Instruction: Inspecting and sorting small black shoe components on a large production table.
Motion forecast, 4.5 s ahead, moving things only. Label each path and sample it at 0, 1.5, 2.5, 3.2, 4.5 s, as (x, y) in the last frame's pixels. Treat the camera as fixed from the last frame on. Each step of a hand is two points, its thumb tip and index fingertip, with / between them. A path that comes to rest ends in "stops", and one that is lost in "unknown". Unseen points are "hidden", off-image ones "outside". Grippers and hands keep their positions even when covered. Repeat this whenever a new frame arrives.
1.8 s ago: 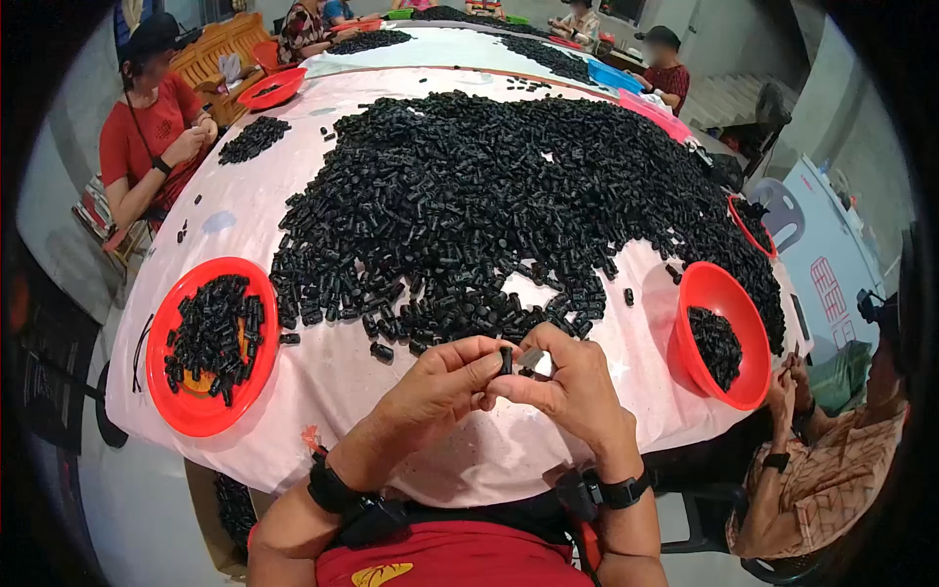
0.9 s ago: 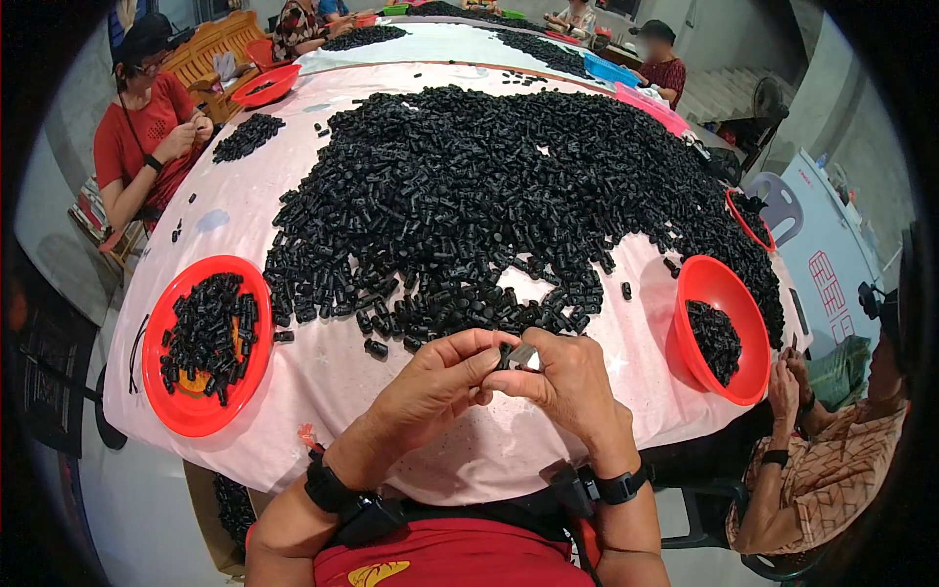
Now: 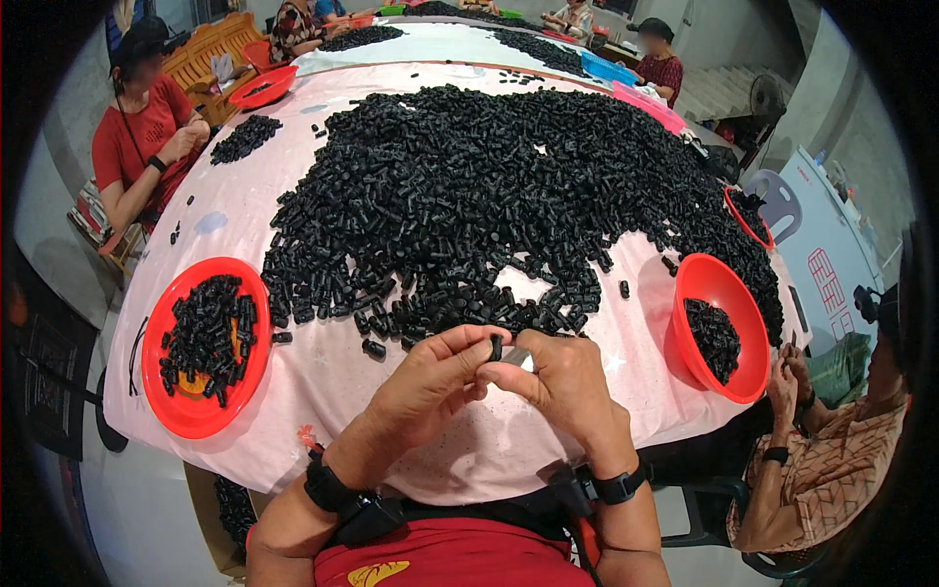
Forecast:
small metal trimming blade: (518, 357) (528, 352) (526, 353) (523, 356) (550, 349)
right hand: (482, 381)/(517, 357) (484, 385)/(521, 349) (484, 383)/(525, 356) (485, 379)/(523, 358) (507, 353)/(504, 333)

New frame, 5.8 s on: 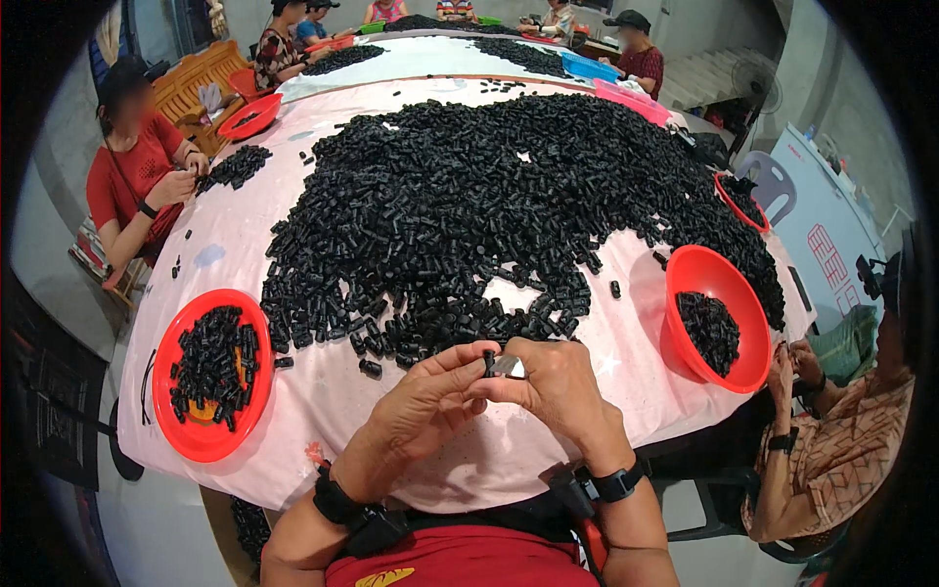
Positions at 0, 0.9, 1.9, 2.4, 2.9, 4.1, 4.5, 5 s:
small metal trimming blade: (509, 367) (525, 364) (536, 356) (538, 364) (529, 364) (515, 365) stops
left hand: (477, 362)/(492, 349) (462, 357)/(477, 355) (477, 363)/(492, 365) (469, 363)/(483, 369) (472, 365)/(485, 369) (479, 367)/(494, 359) stops
right hand: (474, 392)/(510, 367) (487, 375)/(493, 351) (498, 358)/(492, 350) (492, 374)/(490, 354) (487, 386)/(513, 370) (478, 396)/(523, 372) stops

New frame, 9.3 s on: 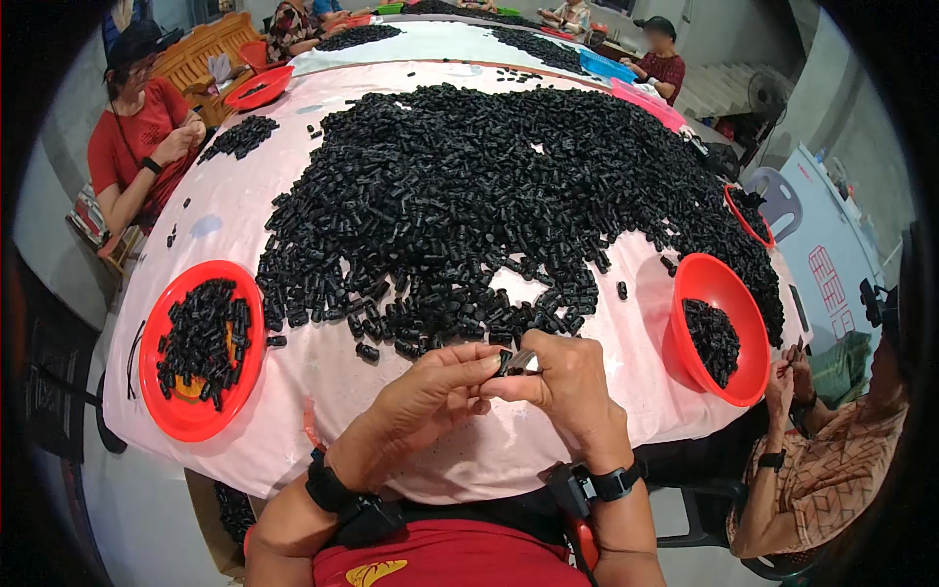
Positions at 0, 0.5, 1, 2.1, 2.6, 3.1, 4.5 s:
small black plastic shoe component: (505, 361) (503, 363) (501, 345) (514, 357) (515, 355) (519, 356) (529, 353)
small metal trimming blade: (522, 361) (543, 359) (548, 353) (537, 356) (536, 355) (538, 355) (548, 350)
left hand: (493, 356)/(507, 356) (490, 359)/(503, 358) (488, 347)/(504, 333) (502, 354)/(527, 340) (504, 352)/(525, 337) (508, 353)/(529, 341) (517, 351)/(537, 339)
right hand: (484, 390)/(530, 369) (507, 369)/(511, 347) (512, 356)/(515, 343) (491, 387)/(536, 358) (494, 384)/(536, 357) (495, 388)/(544, 361) (506, 384)/(547, 358)

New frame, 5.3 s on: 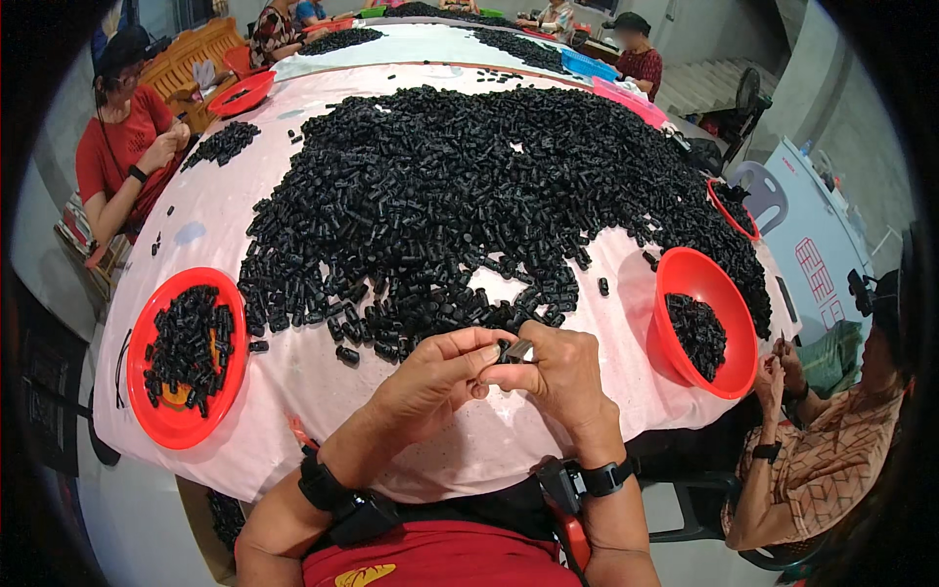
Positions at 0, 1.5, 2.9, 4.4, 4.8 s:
small metal trimming blade: (521, 351) (546, 344) (516, 350) (514, 353) (521, 350)
left hand: (492, 348)/(509, 337) (482, 336)/(494, 322) (487, 345)/(509, 332) stops
right hand: (481, 381)/(525, 358) (508, 347)/(510, 337) (480, 377)/(504, 347) (478, 378)/(505, 353) (484, 374)/(509, 355)

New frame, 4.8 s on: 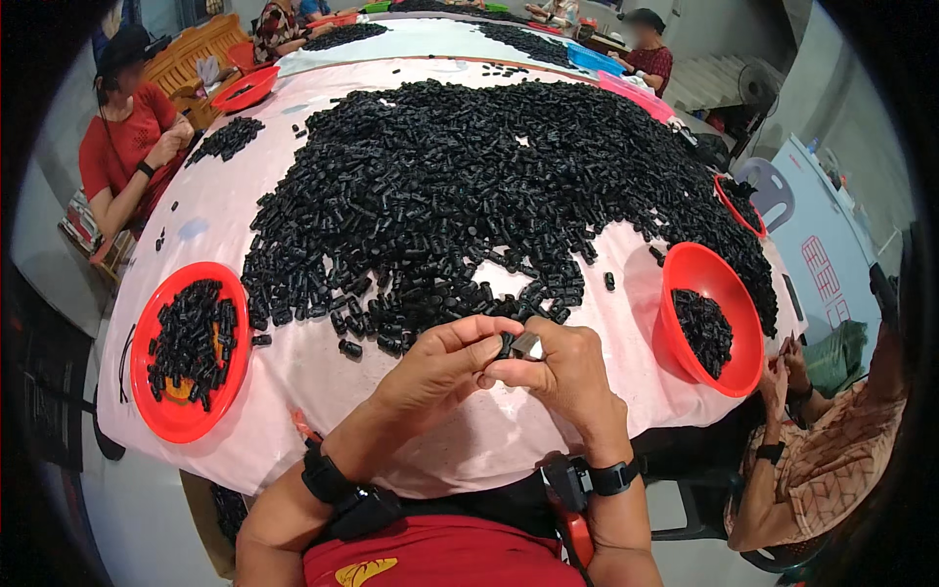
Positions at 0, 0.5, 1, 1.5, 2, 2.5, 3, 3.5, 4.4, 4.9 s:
small black plastic shoe component: (506, 345) (502, 341) (491, 339) (497, 327) (495, 346) (499, 346) stops
small metal trimming blade: (527, 345) (517, 348) (544, 340) (550, 337) (522, 348) (520, 346) (517, 346) (515, 348) (523, 345) (513, 349)
left hand: (496, 339)/(517, 330) (495, 340)/(514, 328) (490, 340)/(497, 321) (485, 327)/(498, 311) (484, 340)/(507, 328) stops
right hand: (488, 369)/(515, 350) (483, 369)/(509, 347) (498, 340)/(497, 327) (515, 327)/(514, 321) (479, 375)/(512, 351) (481, 375)/(512, 350) (480, 369)/(511, 349) stops

